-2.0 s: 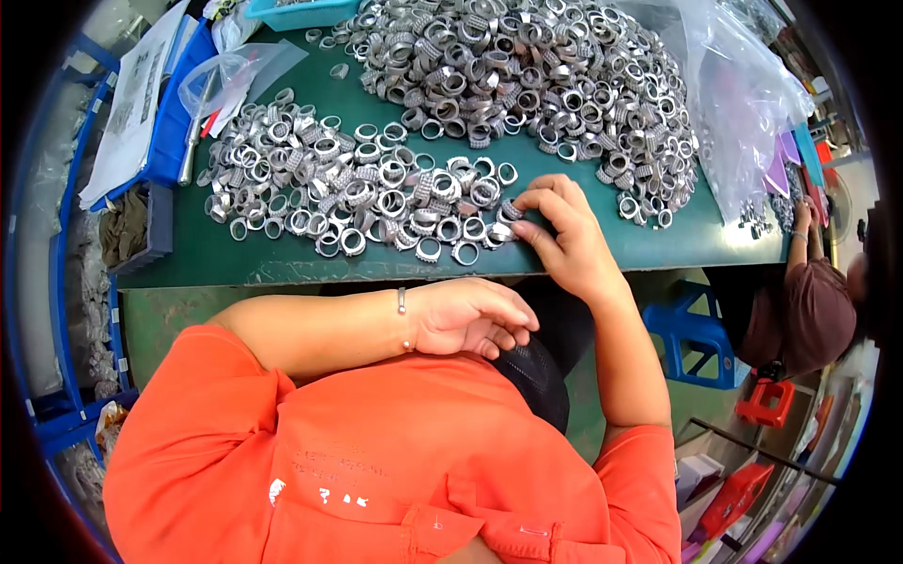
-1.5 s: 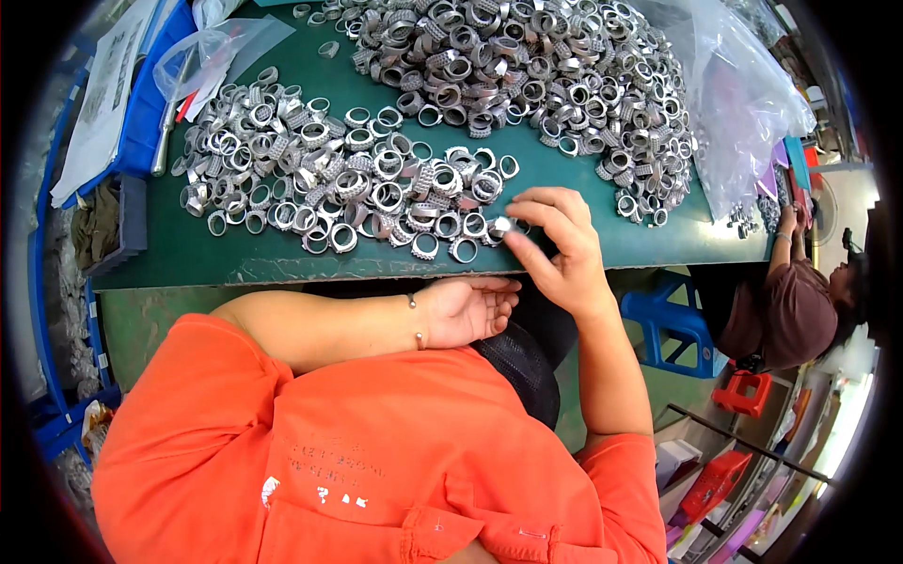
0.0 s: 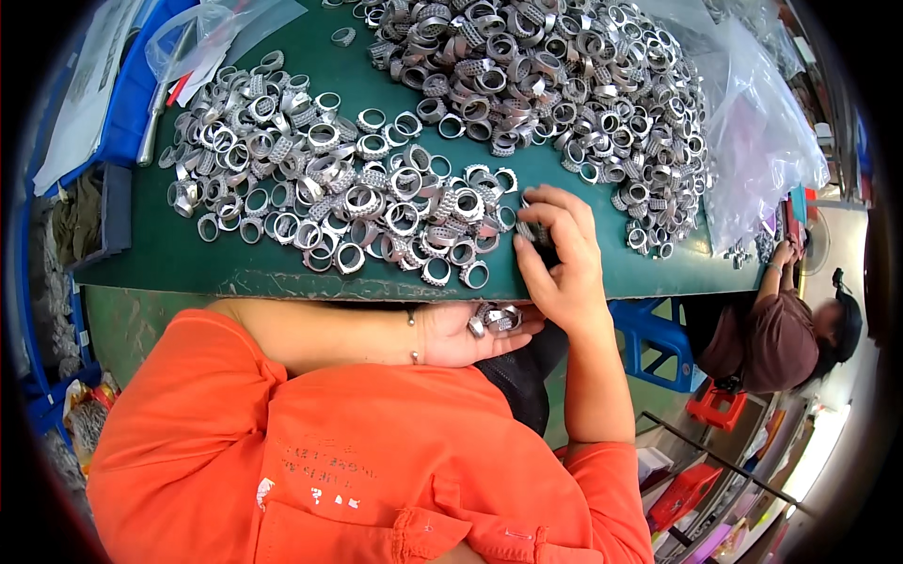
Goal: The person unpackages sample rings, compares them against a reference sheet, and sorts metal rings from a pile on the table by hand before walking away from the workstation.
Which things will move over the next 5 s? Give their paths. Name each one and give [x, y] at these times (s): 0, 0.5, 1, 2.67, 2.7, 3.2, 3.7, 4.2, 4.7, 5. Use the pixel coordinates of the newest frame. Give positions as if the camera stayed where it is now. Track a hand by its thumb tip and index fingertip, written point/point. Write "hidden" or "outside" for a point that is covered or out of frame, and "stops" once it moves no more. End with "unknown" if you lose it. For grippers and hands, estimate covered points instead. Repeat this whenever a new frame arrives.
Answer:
handful of silver rings: [494, 320] [482, 335] [487, 327] [485, 324] [484, 324] [487, 323] [490, 354] hidden hidden hidden
left hand: [503, 279]/[533, 295] [496, 288]/[518, 300] [498, 292]/[529, 305] [495, 286]/[525, 302] [495, 286]/[524, 302] [496, 283]/[525, 300] [523, 306]/[550, 317] unknown
right hand: [527, 244]/[528, 215] [472, 268]/[475, 218] [601, 238]/[602, 210] [546, 260]/[541, 235] [547, 260]/[543, 235] [508, 258]/[520, 221] [473, 372]/[481, 356] unknown

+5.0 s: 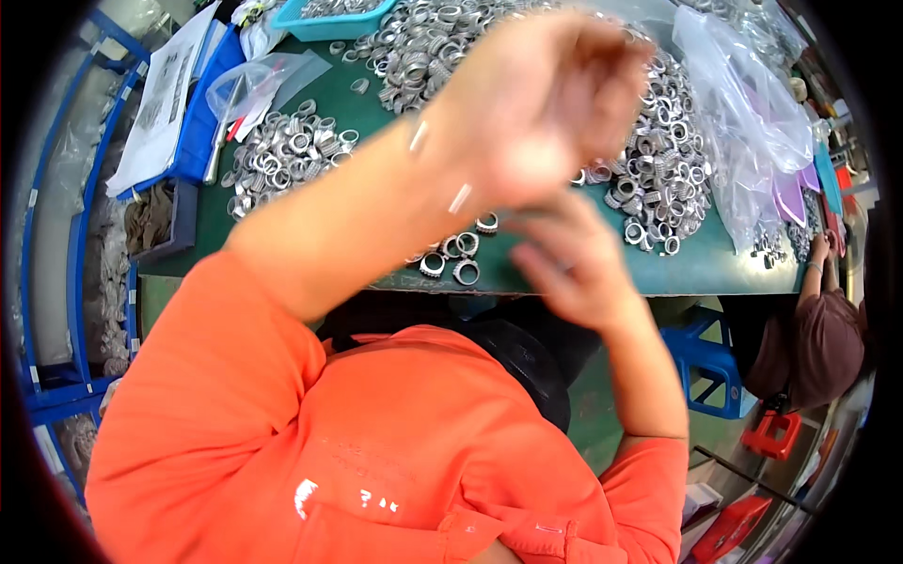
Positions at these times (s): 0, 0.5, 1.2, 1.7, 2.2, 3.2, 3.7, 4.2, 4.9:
handful of silver rings: hidden hidden [496, 248] [470, 314] [487, 319] [479, 329] [479, 328] [477, 328] [465, 327]
left hand: [626, 41]/[638, 78] [488, 299]/[508, 310] [494, 294]/[509, 307] [484, 283]/[510, 296] [487, 282]/[520, 300] [483, 287]/[517, 303] [485, 287]/[520, 302] [485, 287]/[520, 302] [476, 279]/[509, 292]
right hand: [535, 246]/[529, 221] [513, 249]/[503, 230] [489, 264]/[490, 238] [474, 331]/[468, 299] [474, 227]/[473, 201] [503, 256]/[496, 227] [515, 252]/[506, 232] [510, 238]/[493, 197] [465, 304]/[464, 274]

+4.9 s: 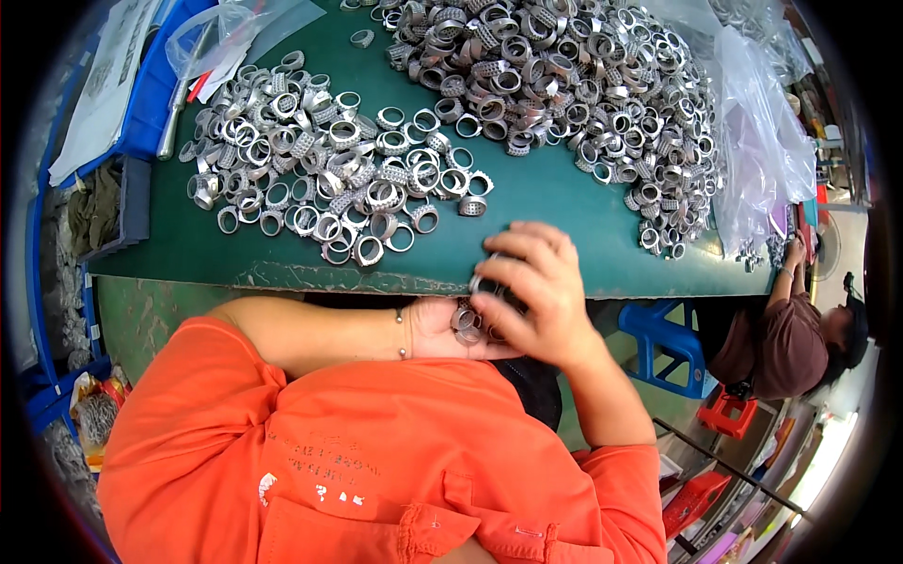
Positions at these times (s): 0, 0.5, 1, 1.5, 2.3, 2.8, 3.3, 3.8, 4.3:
handful of silver rings: [474, 323] [482, 325] [478, 325] [478, 325] [798, 157] hidden hidden hidden hidden
left hand: [486, 270]/[522, 286] [486, 264]/[528, 296] [488, 275]/[529, 295] [487, 280]/[522, 298] [784, 94]/[802, 130] [766, 34]/[763, 51] [446, 309]/[476, 335] [469, 267]/[514, 291] [468, 267]/[513, 293]
right hand: [482, 303]/[486, 272] [474, 214]/[495, 169] [474, 213]/[487, 167] [476, 250]/[480, 209] [804, 146]/[814, 144] [790, 130]/[781, 123] [399, 250]/[370, 204] [568, 248]/[570, 215] [524, 277]/[529, 244]

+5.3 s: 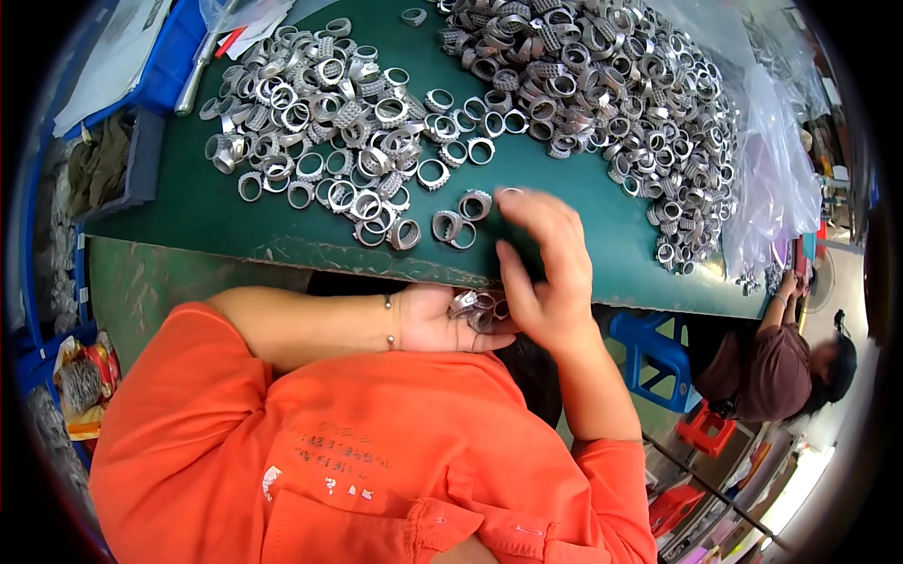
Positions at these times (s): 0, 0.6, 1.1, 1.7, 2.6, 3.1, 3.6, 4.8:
handful of silver rings: [478, 310] [479, 310] [462, 315] [479, 316] [478, 316] [470, 317] [463, 321] [471, 318]
right hand: [506, 248]/[504, 215] [465, 248]/[472, 177] [468, 322]/[471, 309] [481, 188]/[497, 147] [456, 178]/[461, 151] [494, 319]/[491, 305] [475, 328]/[456, 315] [507, 272]/[518, 241]

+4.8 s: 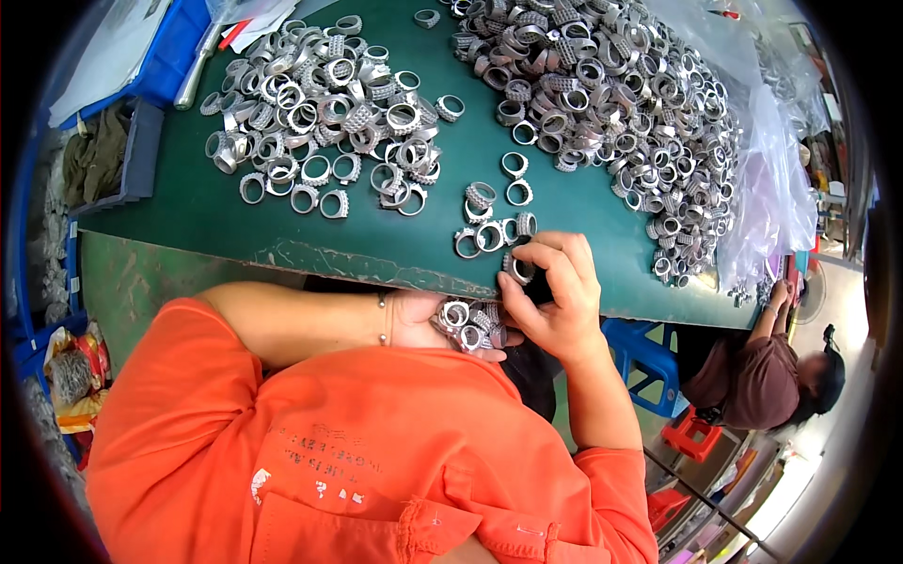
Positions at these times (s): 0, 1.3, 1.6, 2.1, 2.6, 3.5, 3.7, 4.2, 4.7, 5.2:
handful of silver rings: [470, 324] [469, 326] [465, 324] [521, 328] [816, 183] hidden hidden hidden hidden hidden
handful of silver rings: hidden hidden hidden hidden hidden hidden hidden hidden [572, 245] [466, 314]
left hand: [488, 267]/[520, 292] [482, 263]/[518, 291] [480, 258]/[519, 285] [544, 283]/[572, 302] [829, 156]/[827, 178] [439, 285]/[469, 310] [465, 262]/[505, 292] [484, 274]/[522, 302] [488, 276]/[524, 305] [482, 279]/[515, 304]
right hand: [507, 280]/[521, 251] [478, 259]/[492, 198] [465, 286]/[473, 232] [507, 345]/[518, 344] [831, 174]/[821, 164] [402, 223]/[381, 183] [487, 244]/[493, 194] [614, 267]/[626, 238] [554, 246]/[577, 219] [538, 247]/[549, 204]

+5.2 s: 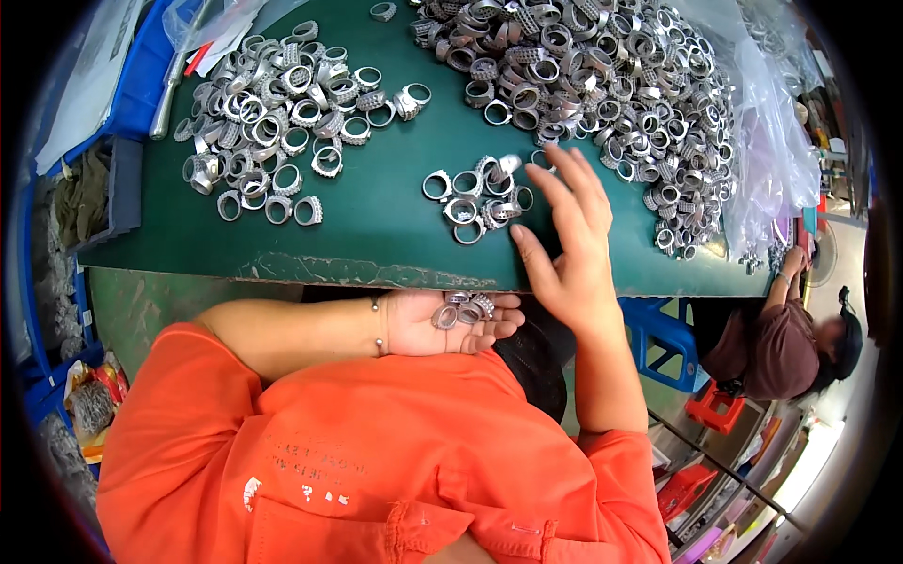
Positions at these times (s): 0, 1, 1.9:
handful of silver rings: [463, 309] [449, 316] [720, 188]
left hand: [476, 271]/[513, 294] [475, 268]/[502, 285] [747, 157]/[745, 184]
right hand: [527, 232]/[533, 186] [462, 343]/[462, 323] [700, 315]/[713, 303]

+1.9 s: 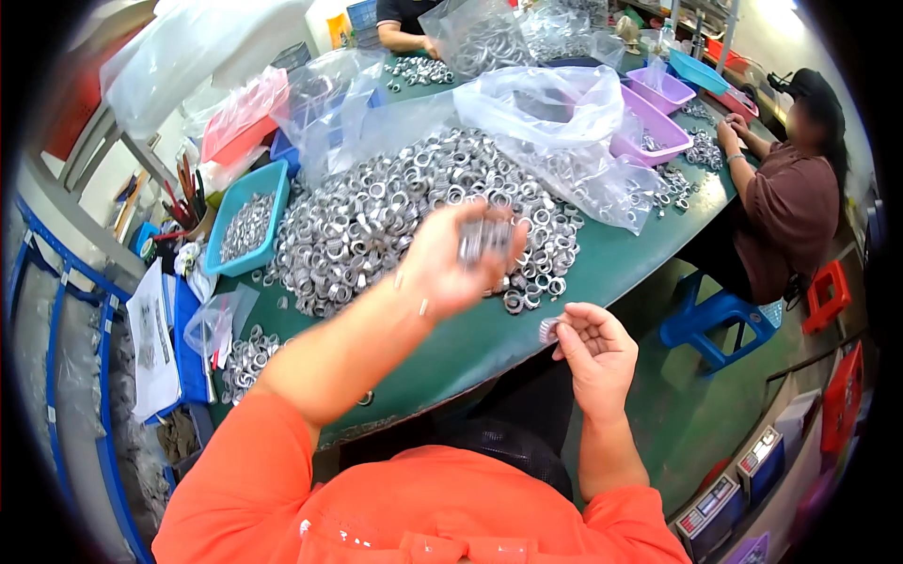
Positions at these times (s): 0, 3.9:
left hand: [481, 195]/[504, 209] [783, 169]/[791, 154]
right hand: [561, 329]/[564, 309] [601, 519]/[595, 519]

